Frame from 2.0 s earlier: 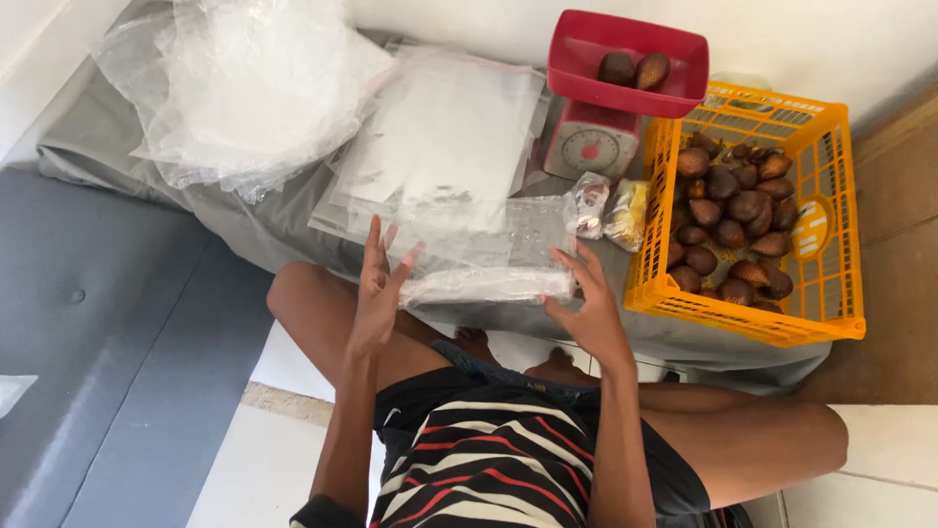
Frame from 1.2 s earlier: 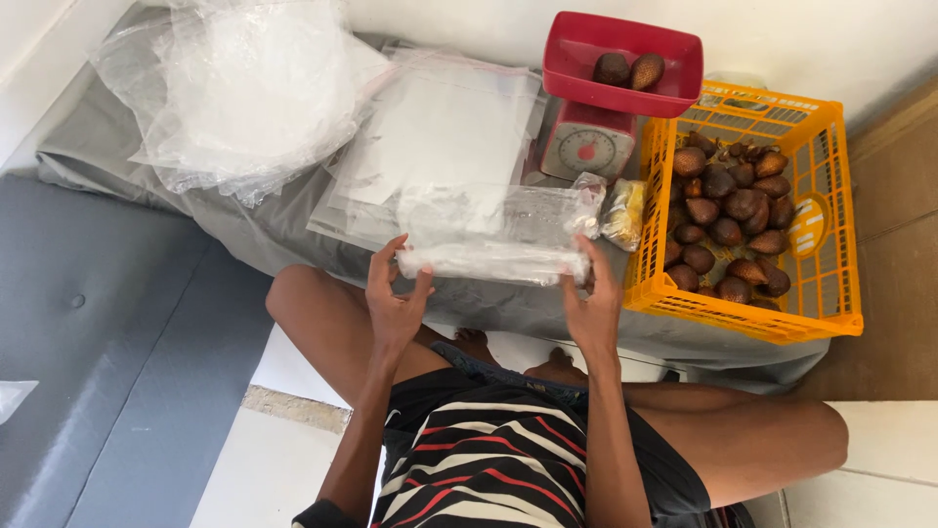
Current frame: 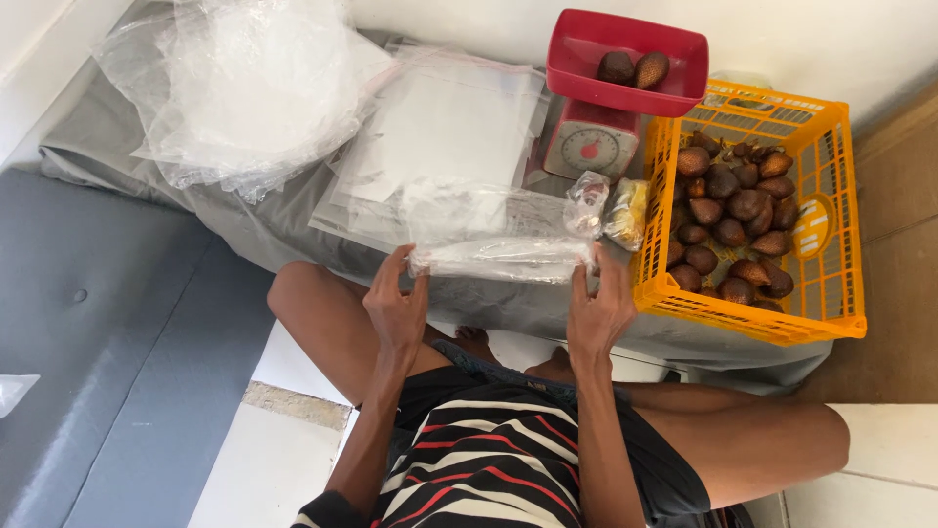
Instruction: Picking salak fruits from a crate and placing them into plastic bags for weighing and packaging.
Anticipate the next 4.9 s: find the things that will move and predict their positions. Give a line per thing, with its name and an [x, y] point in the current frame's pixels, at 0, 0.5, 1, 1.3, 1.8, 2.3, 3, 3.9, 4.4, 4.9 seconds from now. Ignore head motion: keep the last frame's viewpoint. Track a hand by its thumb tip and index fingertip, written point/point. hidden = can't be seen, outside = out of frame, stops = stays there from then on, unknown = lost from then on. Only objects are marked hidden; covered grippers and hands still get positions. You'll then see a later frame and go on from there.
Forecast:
clear plastic bag: [498, 246] [498, 256] [503, 251] [495, 247] [498, 239] [482, 251] [487, 243] [500, 275] [488, 294] [467, 285]
left hand: [421, 266]/[407, 243] [427, 264]/[408, 239] [423, 263]/[411, 235] [422, 259]/[398, 230] [405, 264]/[389, 238] [403, 260]/[394, 240] [399, 261]/[388, 236] [427, 267]/[425, 248] [412, 274]/[427, 277] [395, 263]/[382, 294]
right hand: [586, 266]/[598, 246] [576, 262]/[588, 243] [586, 264]/[592, 245] [575, 266]/[590, 245] [588, 280]/[606, 250] [558, 275]/[570, 251] [580, 271]/[586, 251] [574, 267]/[579, 252] [560, 277]/[549, 275] [553, 271]/[550, 306]

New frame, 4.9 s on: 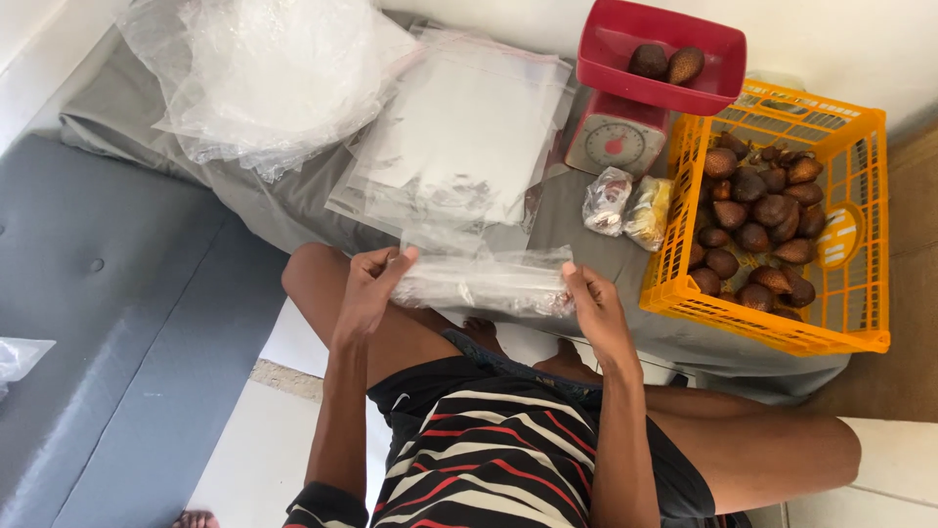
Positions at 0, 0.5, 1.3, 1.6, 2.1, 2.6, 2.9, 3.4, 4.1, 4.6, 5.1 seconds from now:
clear plastic bag: [484, 274] [485, 270] [499, 267] [504, 264] [507, 263] [504, 266] [508, 256] [510, 246] [523, 231] [521, 248] [503, 291]
left hand: [412, 247]/[397, 279] [426, 258]/[410, 275] [437, 260]/[434, 227] [439, 259]/[424, 215] [448, 261]/[410, 202] [458, 288]/[401, 203] [473, 312]/[404, 203] [457, 276]/[425, 215] [429, 252]/[415, 228] [439, 258]/[433, 232] [430, 263]/[441, 271]
right hand: [572, 265]/[567, 300] [566, 277]/[557, 252] [564, 290]/[581, 235] [571, 295]/[598, 228] [579, 295]/[615, 225] [545, 328]/[573, 236] [572, 295]/[578, 237] [570, 285]/[585, 240] [614, 262]/[647, 245] [600, 260]/[608, 242] [583, 288]/[574, 282]

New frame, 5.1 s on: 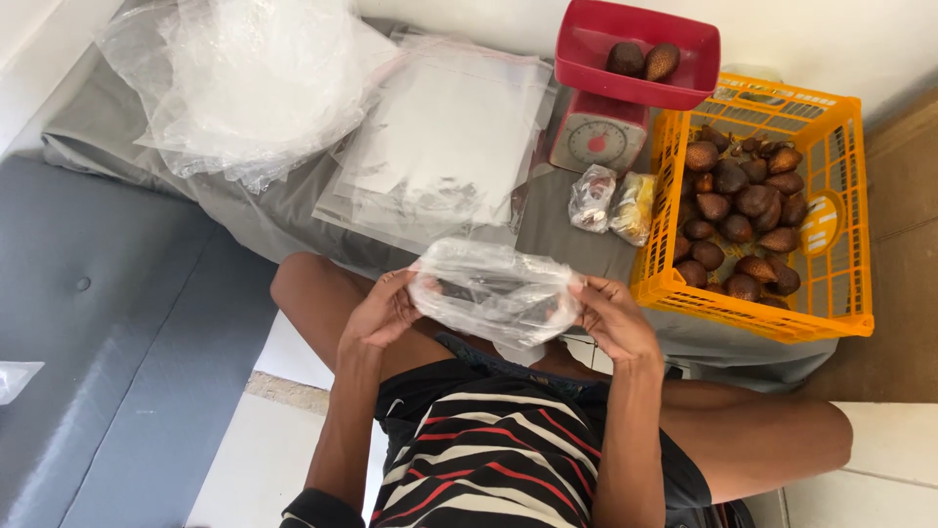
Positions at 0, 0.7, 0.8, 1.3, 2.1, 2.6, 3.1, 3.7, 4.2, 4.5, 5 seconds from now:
clear plastic bag: [492, 293] [491, 274] [494, 277] [521, 283] [502, 261] [502, 247] [501, 244] [506, 241] [510, 242] [516, 241] [509, 232]
dark brown salak fruit: [624, 59] [624, 59] [624, 59] [624, 59] [624, 59] [624, 59] [624, 59] [625, 56] outside [576, 97] [494, 239]
left hand: [419, 268]/[430, 276] [426, 259]/[423, 260] [423, 268]/[411, 249] [457, 298]/[463, 298] [446, 276]/[449, 242] [464, 274]/[452, 240] [462, 269]/[451, 239] [466, 267]/[453, 235] [470, 266]/[457, 235] [480, 269]/[466, 236] [480, 267]/[466, 229]
right hand: [572, 286]/[562, 280] [555, 282]/[570, 285] [555, 281]/[570, 265] [590, 264]/[607, 243] [546, 278]/[545, 270] [642, 119]/[651, 93] [624, 60]/[651, 33] [619, 67]/[636, 46] outside [601, 63]/[584, 97] [498, 251]/[492, 229]

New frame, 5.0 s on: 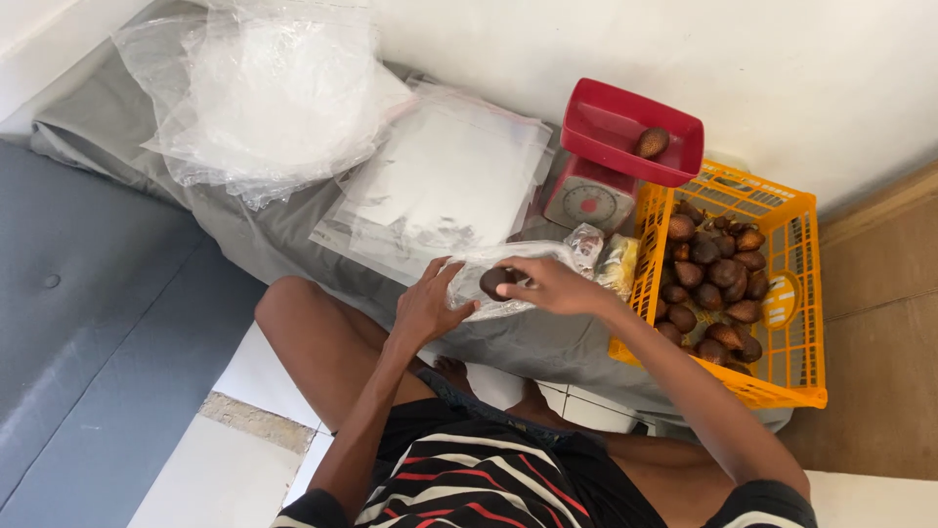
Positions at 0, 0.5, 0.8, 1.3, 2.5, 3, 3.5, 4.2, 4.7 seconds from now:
dark brown salak fruit: [497, 283] [480, 277] stops
reddish brown salak fruit: [651, 142] [651, 142] [651, 142] [651, 142] [654, 140] [671, 98] [561, 213] [517, 264] [525, 285]
left hand: [476, 308]/[465, 269] [472, 302]/[461, 258] [472, 299]/[462, 255] [471, 296]/[460, 252] [471, 294]/[459, 256] [470, 295]/[458, 257] [472, 298]/[458, 259] [473, 292]/[462, 263] [464, 293]/[462, 282]
right hand: [499, 295]/[493, 273] [492, 289]/[473, 270] [491, 282]/[468, 267] [518, 252]/[512, 248] [636, 143]/[667, 132] [652, 107]/[680, 76] [535, 238]/[542, 212] [504, 274]/[525, 260] [538, 267]/[555, 246]

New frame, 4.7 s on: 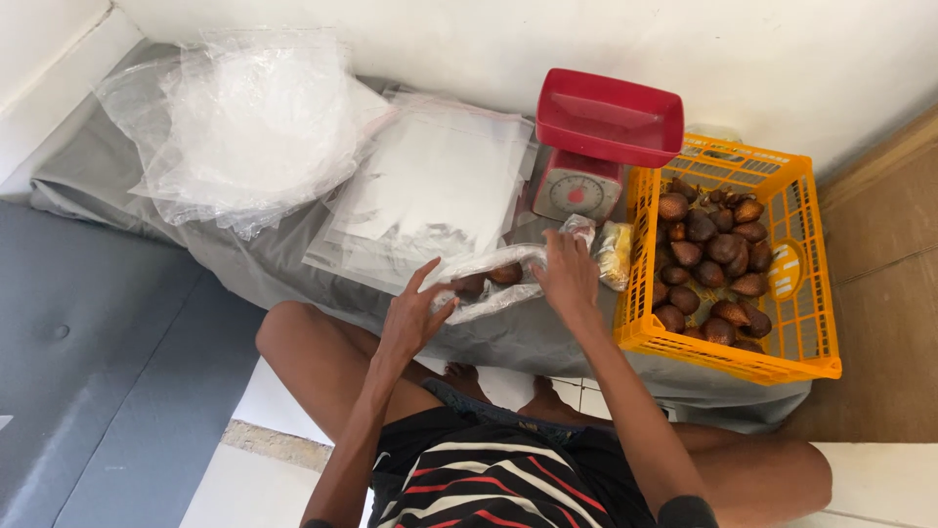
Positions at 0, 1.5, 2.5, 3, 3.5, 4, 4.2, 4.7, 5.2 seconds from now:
clear plastic bag: [490, 282] [492, 290] [497, 312] [494, 293] [477, 243] [475, 244] [468, 234] [478, 248] [474, 247]
dark brown salak fruit: [467, 285] [467, 285] [470, 339] [475, 307] [462, 243] [461, 250] [458, 218] [458, 228] [458, 239]
reddish brown salak fruit: [504, 273] [504, 273] [508, 347] [511, 314] [499, 244] [502, 256] [497, 220] [492, 231] [489, 231]
left hand: [457, 300]/[455, 288] [434, 288]/[425, 281] [426, 290]/[420, 302] [428, 280]/[426, 277] [419, 226]/[406, 222] [397, 201]/[386, 201] [395, 192]/[390, 193] [439, 262]/[437, 247] [433, 252]/[421, 247]
right hand: [531, 265]/[545, 241] [555, 290]/[566, 286] [557, 323]/[560, 321] [556, 298]/[557, 289] [543, 232]/[558, 231] [563, 224]/[567, 210] [552, 217]/[555, 206] [520, 239]/[526, 245] [518, 249]/[531, 247]

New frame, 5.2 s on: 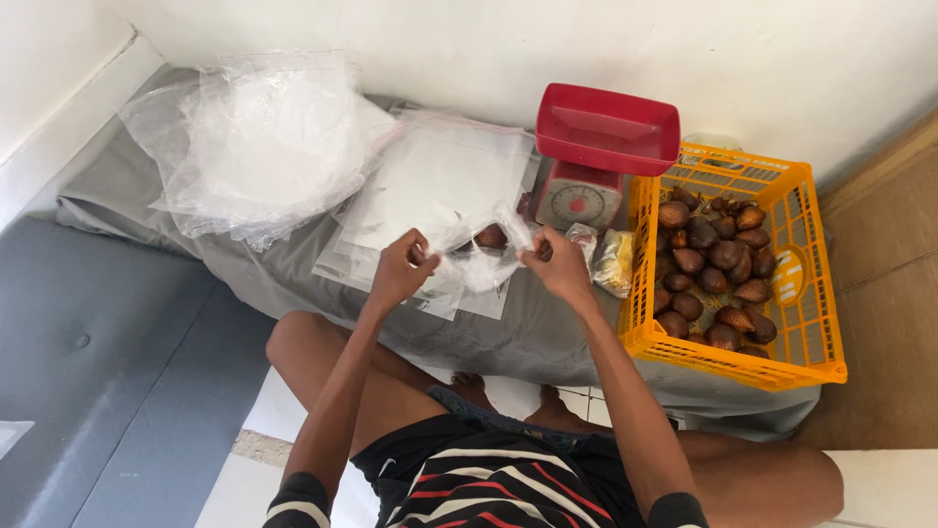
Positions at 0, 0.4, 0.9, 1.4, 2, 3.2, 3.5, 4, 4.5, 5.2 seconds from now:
clear plastic bag: [478, 254] [467, 252] [464, 235] [469, 244] [471, 244] [464, 247] [464, 239] [453, 230] [460, 252] [455, 237]
dark brown salak fruit: [461, 245] [461, 253] [451, 229] [450, 215] [448, 217] [458, 280] [461, 298] [446, 218] stops
reddish brown salak fruit: [491, 236] [498, 258] [488, 232] [481, 218] [480, 219] [474, 233] [499, 294] [480, 218] stops
left hand: [438, 259]/[427, 255] [381, 219]/[375, 212] [376, 197]/[375, 195] [411, 263]/[396, 255] [439, 267]/[426, 252] [386, 223]/[384, 221] [380, 200]/[369, 199] [378, 190]/[366, 188] [412, 295]/[401, 278] [380, 264]/[377, 268]
right hand: [521, 255]/[533, 253] [565, 221]/[570, 213] [552, 212]/[553, 200] [525, 249]/[540, 242] [501, 278]/[511, 264] [548, 224]/[552, 220] [553, 202]/[559, 194] [539, 197]/[542, 191] [514, 269]/[523, 268] [541, 265]/[546, 261]

